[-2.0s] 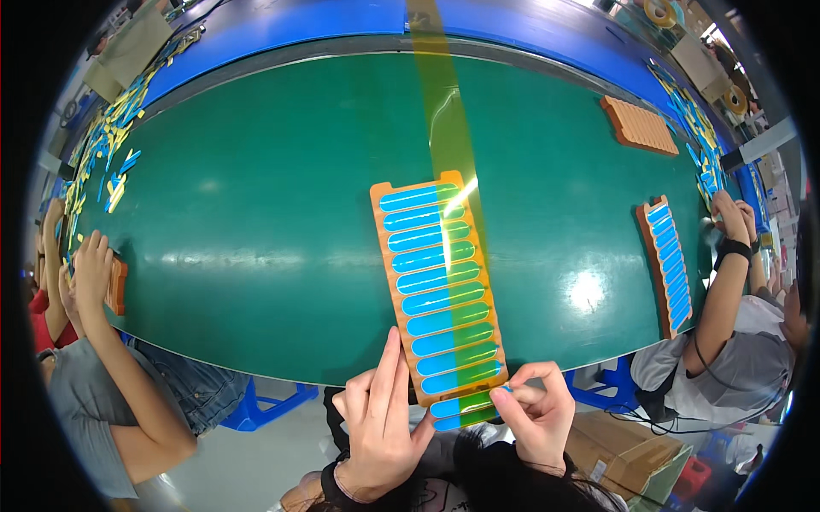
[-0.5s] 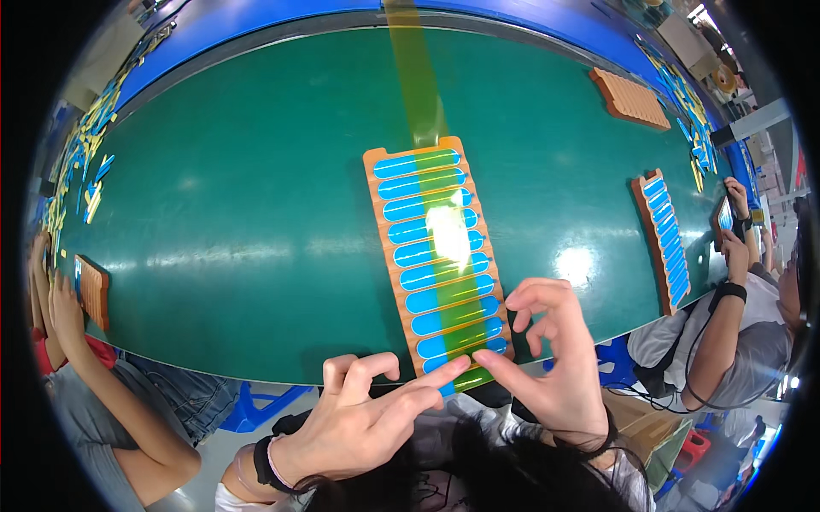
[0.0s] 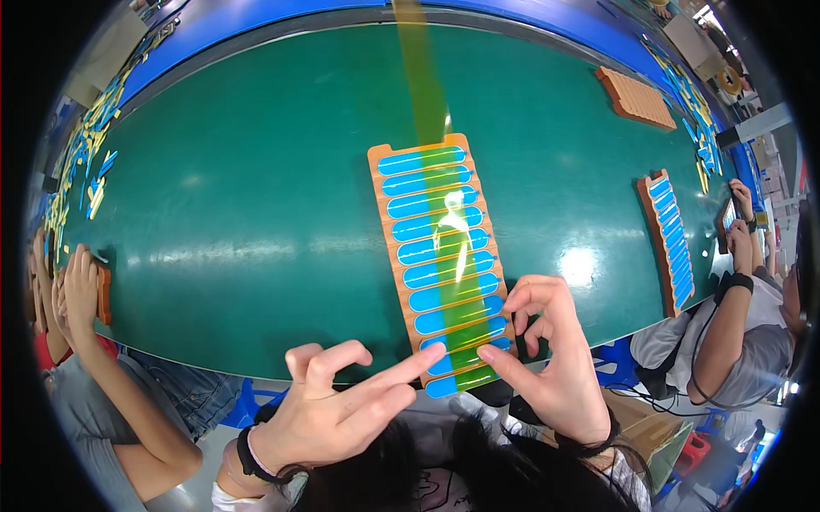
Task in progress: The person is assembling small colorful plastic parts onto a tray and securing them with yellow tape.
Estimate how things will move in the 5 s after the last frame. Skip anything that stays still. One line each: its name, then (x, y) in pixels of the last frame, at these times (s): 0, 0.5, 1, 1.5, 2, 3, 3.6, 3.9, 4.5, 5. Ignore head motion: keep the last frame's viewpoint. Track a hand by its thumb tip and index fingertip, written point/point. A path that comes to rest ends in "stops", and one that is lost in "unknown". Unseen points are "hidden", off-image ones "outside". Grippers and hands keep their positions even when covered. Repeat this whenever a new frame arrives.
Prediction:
orange grooved tray: (439, 250) (438, 251) (438, 256) (438, 256) (438, 256) (438, 256) (438, 256) (438, 256) (438, 256) (388, 223)
yellow tape: (432, 138) (433, 140) (427, 135) (416, 104) (420, 81) (407, 76) (413, 86) (421, 91) (506, 20) (550, 55)
row of blue plastic parts: (441, 250) (440, 250) (440, 249) (439, 258) (439, 258) (439, 258) (439, 258) (439, 258) (530, 244) (556, 263)
left hand: (390, 396)/(396, 395) (393, 399)/(389, 404) (399, 406)/(396, 408) (397, 24)/(373, 34) outside outside/(412, 7) outside/(397, 21) outside/(406, 13) outside (353, 206)/(404, 166)
right hand: (490, 354)/(510, 303) (488, 355)/(509, 305) (491, 364)/(516, 309) (452, 378)/(493, 308) (423, 382)/(479, 287) (415, 173)/(443, 131) (499, 119)/(506, 99) (474, 134)/(490, 101) (607, 131)/(513, 97) (612, 218)/(565, 168)

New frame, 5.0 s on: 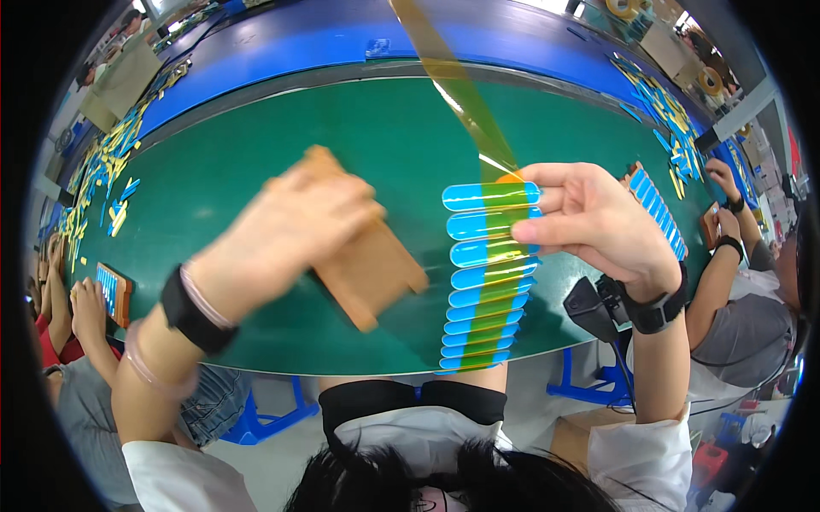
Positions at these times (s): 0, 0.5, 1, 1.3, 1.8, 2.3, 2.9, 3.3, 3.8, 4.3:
orange grooved tray: (359, 250) (216, 151) stops
orange grooved tray: (636, 232) (636, 232) (636, 232) (636, 232) (636, 232) (613, 248) (601, 269) (539, 274) (374, 234) (324, 211)
yellow tape: (461, 102) (439, 61) (372, 167) (366, 171) (372, 147) (340, 126) (331, 106) (343, 131) (330, 66) (319, 71)
row of blue plastic parts: (491, 273) (474, 258) (412, 323) (411, 321) (405, 328) (344, 316) (349, 324) (367, 331) (362, 327) (357, 338)
row of blue plastic parts: (640, 230) (640, 230) (640, 230) (640, 230) (640, 230) (611, 247) (597, 270) (539, 276) (382, 236) (377, 252)
left hand: (332, 237)/(371, 204) (371, 265)/(432, 251) (381, 406)/(410, 377) (377, 398)/(403, 372) (320, 248)/(376, 242) (273, 226)/(319, 230) (326, 248)/(332, 244) (323, 260)/(349, 261) (329, 264)/(341, 268) (330, 290)/(326, 290)
right hand: (521, 227)/(491, 192) (518, 171)/(477, 107) (450, 417)/(448, 400) (450, 411)/(451, 396) (445, 437)/(450, 417) (616, 320)/(639, 313) (598, 355)/(656, 302) (545, 362)/(613, 303) (417, 333)/(437, 269) (349, 292)/(352, 288)

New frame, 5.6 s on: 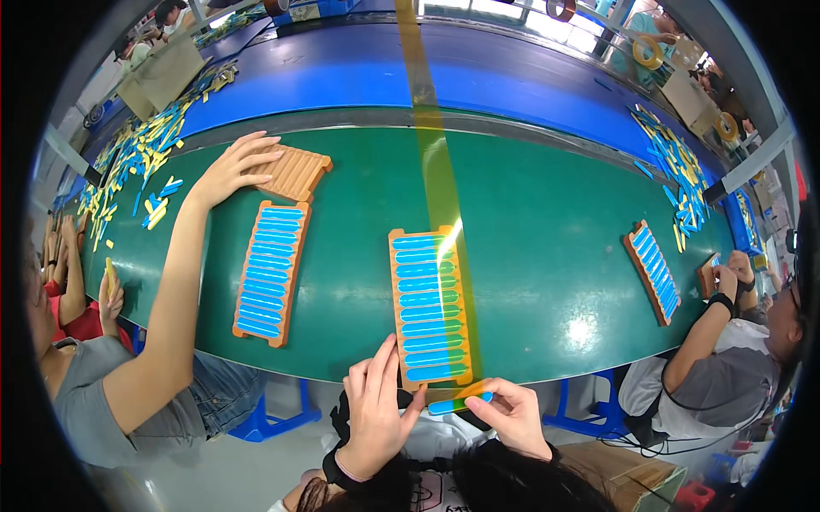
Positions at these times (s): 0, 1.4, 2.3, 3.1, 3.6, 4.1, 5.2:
orange grooved tray: (430, 307) (446, 336) (450, 330) stops
yellow tape: (439, 198) (439, 215) (441, 222) (439, 217) (436, 212) (439, 213) (440, 223)
row of blue plastic parts: (430, 307) (430, 307) (454, 328) stops
left hand: (416, 391)/(396, 347) (433, 422)/(413, 376) (428, 427)/(429, 428) (430, 434)/(430, 427) (378, 318)/(408, 293) (391, 253)/(404, 239) (423, 331)/(411, 230)
right hand: (469, 405)/(467, 395) (473, 417)/(498, 408) (475, 412)/(505, 406) (462, 398)/(491, 373) (463, 413)/(488, 383) (457, 412)/(484, 382) (448, 416)/(483, 385)

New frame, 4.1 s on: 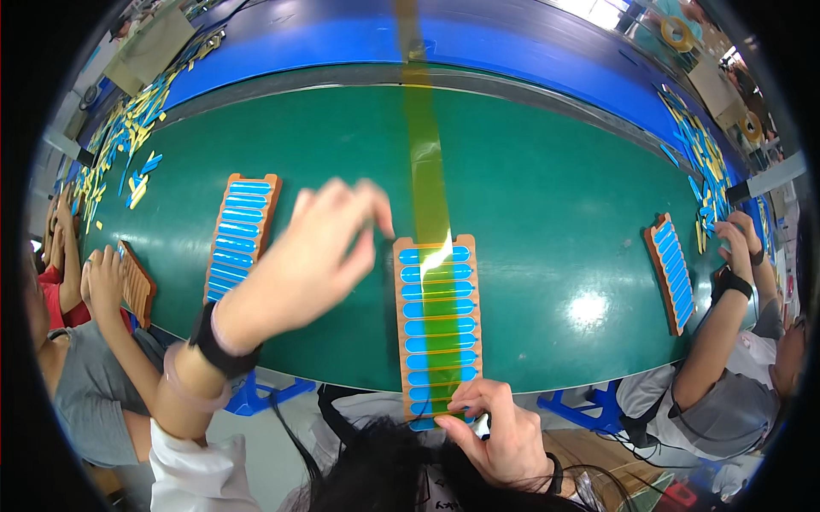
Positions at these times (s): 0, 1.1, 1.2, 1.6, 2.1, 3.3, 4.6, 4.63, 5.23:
orange grooved tray: (439, 326) (439, 326) (439, 326) (439, 326) (439, 326) (439, 326) (410, 329) (404, 325) (603, 139)
yellow tape: (429, 189) (430, 203) (431, 203) (431, 203) (431, 199) (449, 191) (313, 52) (312, 46) (369, 134)
row of blue plastic parts: (441, 326) (441, 326) (441, 326) (441, 326) (441, 326) (441, 326) (329, 344) (323, 341) (358, 326)
left hand: (365, 240)/(381, 224) (404, 329)/(392, 211) (404, 331)/(389, 210) (403, 334)/(387, 212) (400, 255)/(387, 151) (444, 102)/(453, 113) (238, 175)/(307, 195) (239, 177)/(306, 194) (253, 354)/(184, 299)
right hand: (436, 423)/(469, 395) (425, 429)/(467, 400) (425, 428)/(467, 399) (426, 425)/(463, 397) (426, 422)/(465, 397) (421, 287)/(453, 267) (372, 315)/(400, 223) (371, 316)/(393, 220) (587, 155)/(597, 116)

